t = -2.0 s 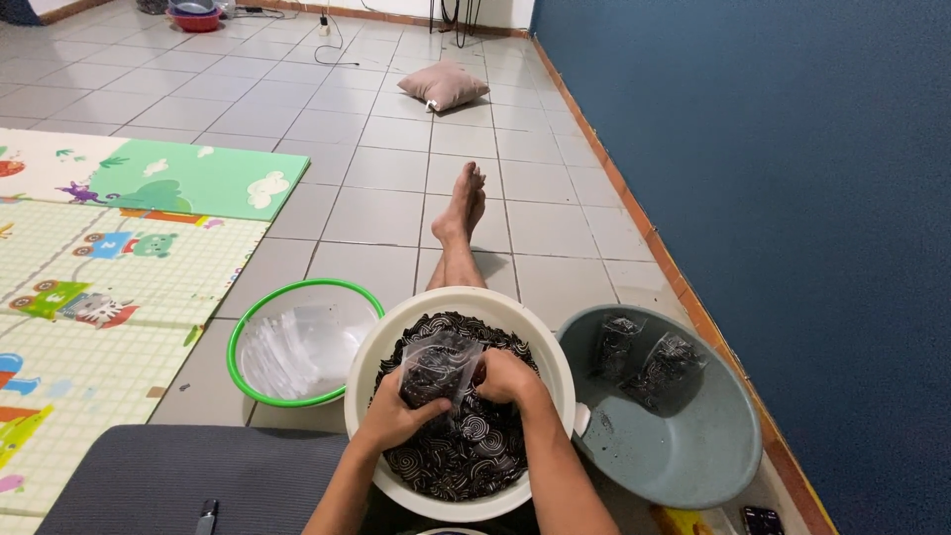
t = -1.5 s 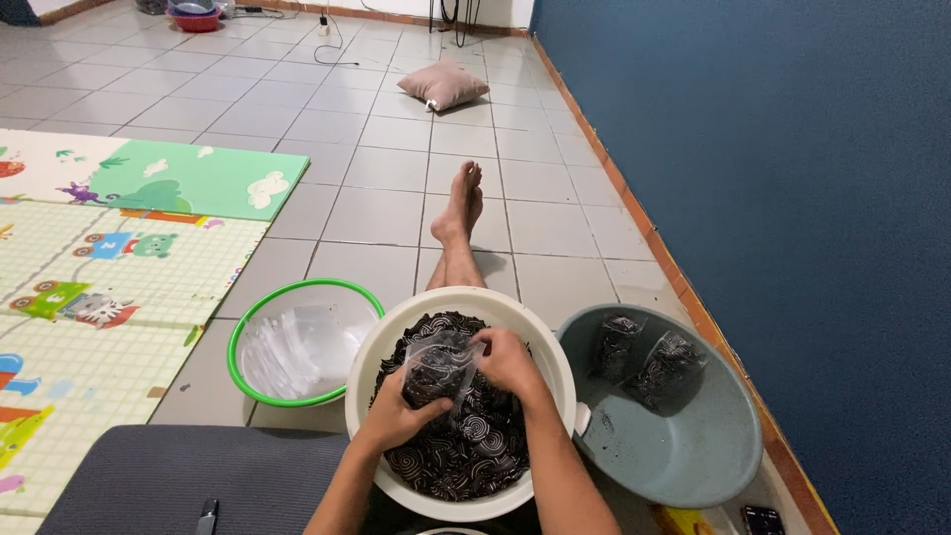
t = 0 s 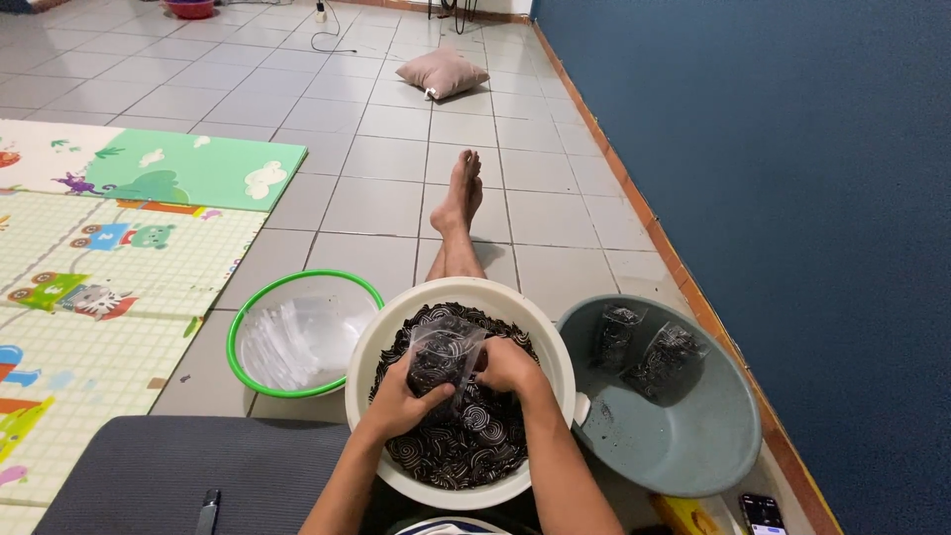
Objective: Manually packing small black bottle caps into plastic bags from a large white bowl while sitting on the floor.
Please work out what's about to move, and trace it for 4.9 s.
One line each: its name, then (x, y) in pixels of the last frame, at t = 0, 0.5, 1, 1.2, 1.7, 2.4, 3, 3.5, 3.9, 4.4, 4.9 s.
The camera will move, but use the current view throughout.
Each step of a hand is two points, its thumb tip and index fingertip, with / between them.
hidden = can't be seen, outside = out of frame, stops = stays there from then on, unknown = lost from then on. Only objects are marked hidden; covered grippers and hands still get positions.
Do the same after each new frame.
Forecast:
right hand: (479, 379)/(480, 371) (479, 334)/(474, 329) (448, 326)/(445, 318) (469, 331)/(455, 300) (481, 383)/(475, 357) (473, 328)/(469, 315) (467, 328)/(452, 332) (447, 346)/(433, 348) (502, 310)/(489, 295) (479, 387)/(476, 366) (488, 389)/(481, 380)

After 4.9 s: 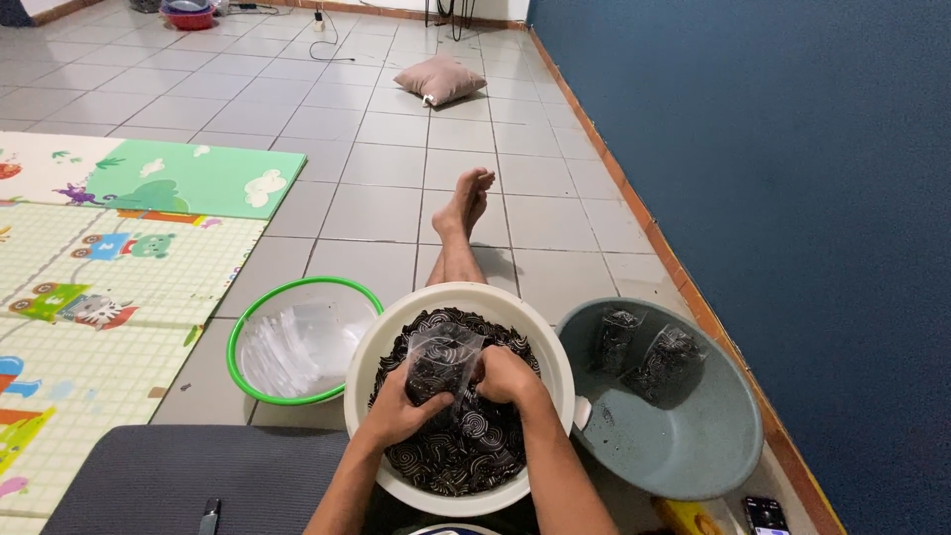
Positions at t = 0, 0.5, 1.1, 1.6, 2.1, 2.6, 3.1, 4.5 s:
right hand: (488, 393)/(481, 384) (482, 321)/(480, 309) (457, 335)/(448, 329) (450, 353)/(433, 356) (495, 322)/(479, 305) (474, 403)/(472, 371) (483, 394)/(480, 385) (471, 326)/(473, 314)

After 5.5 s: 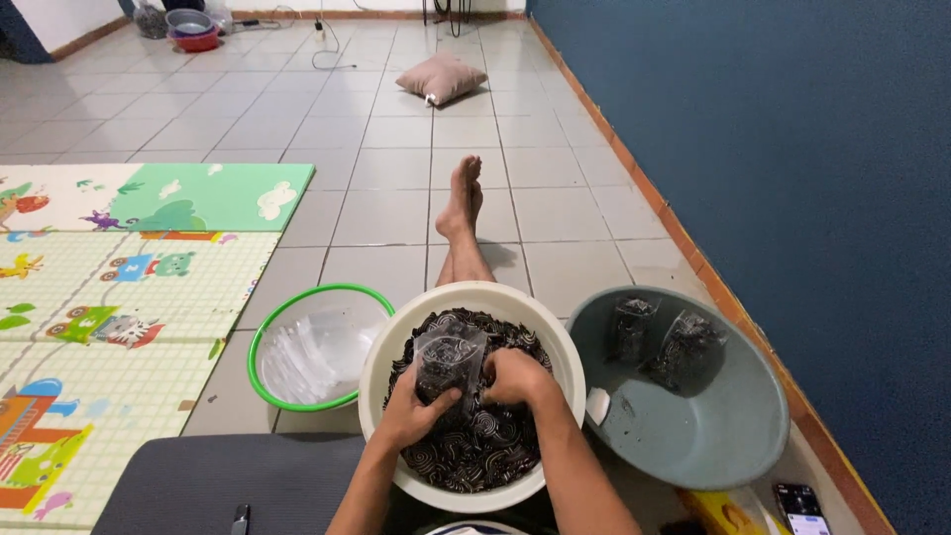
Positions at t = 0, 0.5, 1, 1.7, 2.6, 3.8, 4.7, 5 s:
right hand: (493, 404)/(492, 378) (494, 404)/(494, 392) (480, 342)/(476, 331) (484, 331)/(466, 326) (498, 390)/(490, 387) (501, 335)/(492, 333) (500, 387)/(498, 387) (494, 319)/(494, 315)

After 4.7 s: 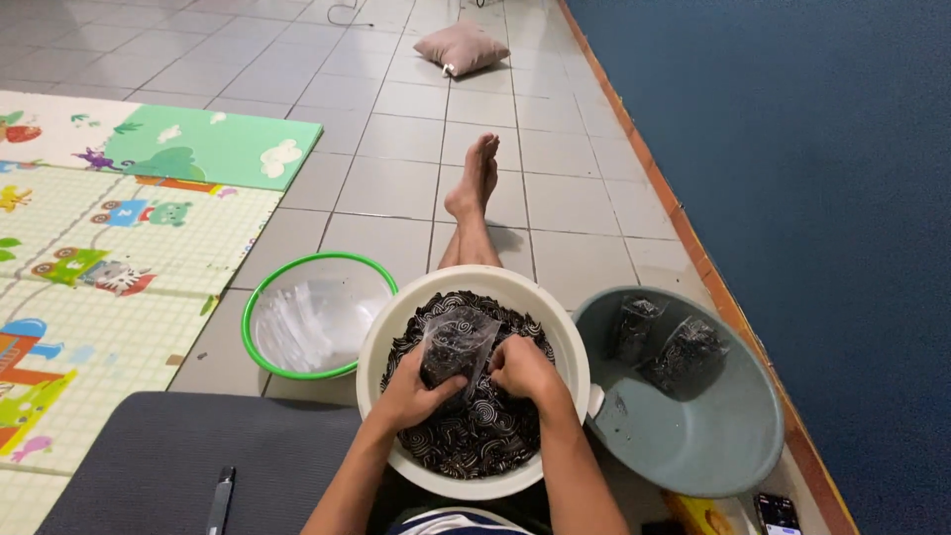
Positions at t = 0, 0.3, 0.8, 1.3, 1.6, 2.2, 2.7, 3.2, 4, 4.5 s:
right hand: (497, 376)/(495, 377) (501, 309)/(502, 304) (507, 333)/(505, 312) (499, 380)/(494, 373) (487, 332)/(488, 320) (464, 317)/(461, 302) (462, 328)/(447, 335) (493, 350)/(486, 340) (489, 394)/(490, 382) (486, 397)/(490, 377)

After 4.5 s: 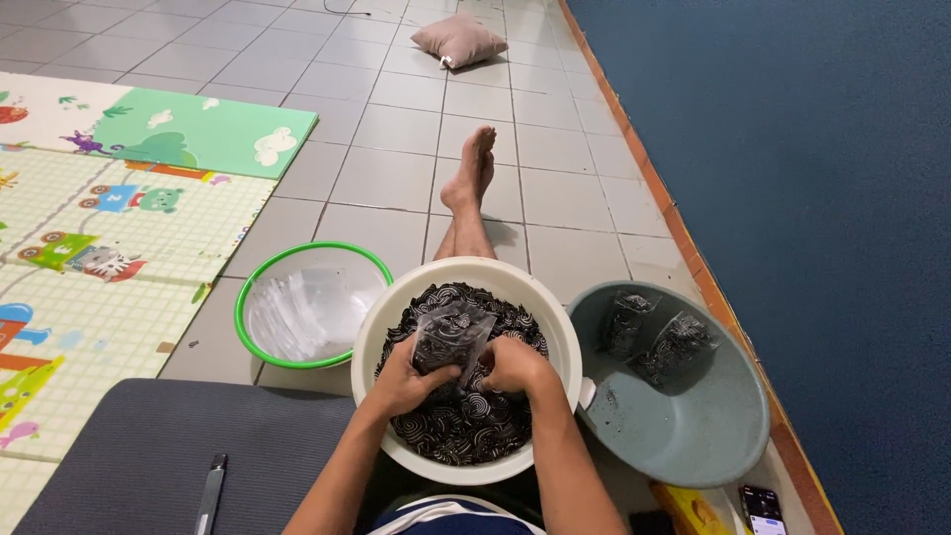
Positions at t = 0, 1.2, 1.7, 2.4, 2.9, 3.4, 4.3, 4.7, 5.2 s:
right hand: (482, 389)/(486, 370) (470, 301)/(467, 294) (481, 380)/(484, 359) (486, 374)/(484, 371) (482, 306)/(472, 301) (480, 374)/(475, 362) (487, 307)/(487, 297) (463, 309)/(458, 296) (461, 322)/(436, 319)

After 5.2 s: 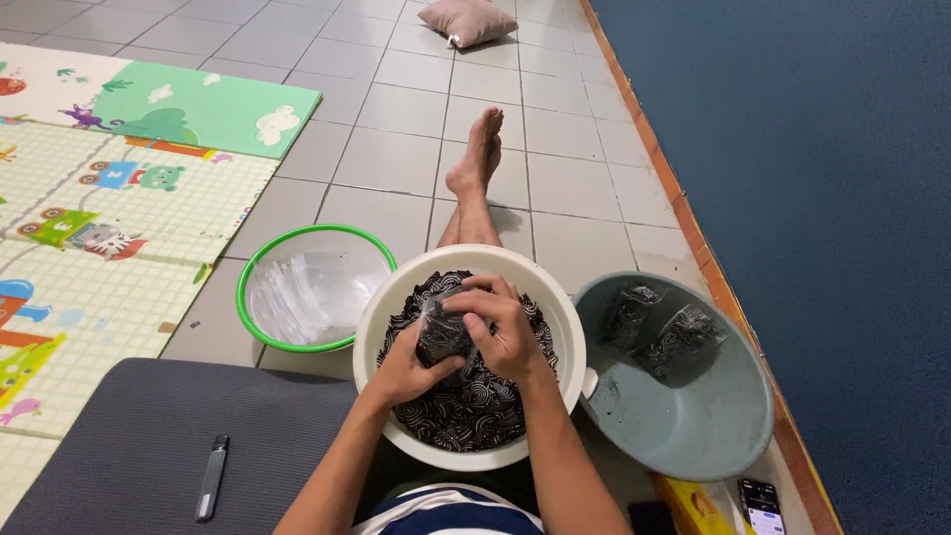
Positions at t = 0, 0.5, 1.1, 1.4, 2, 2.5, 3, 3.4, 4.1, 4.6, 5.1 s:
right hand: (468, 313)/(443, 309) (489, 356)/(488, 338) (498, 363)/(496, 357) (488, 359)/(493, 353) (478, 378)/(484, 364) (479, 375)/(485, 372) (484, 373)/(489, 372) (473, 382)/(483, 374) (471, 378)/(478, 372) (482, 366)/(486, 367) (495, 278)/(496, 273)

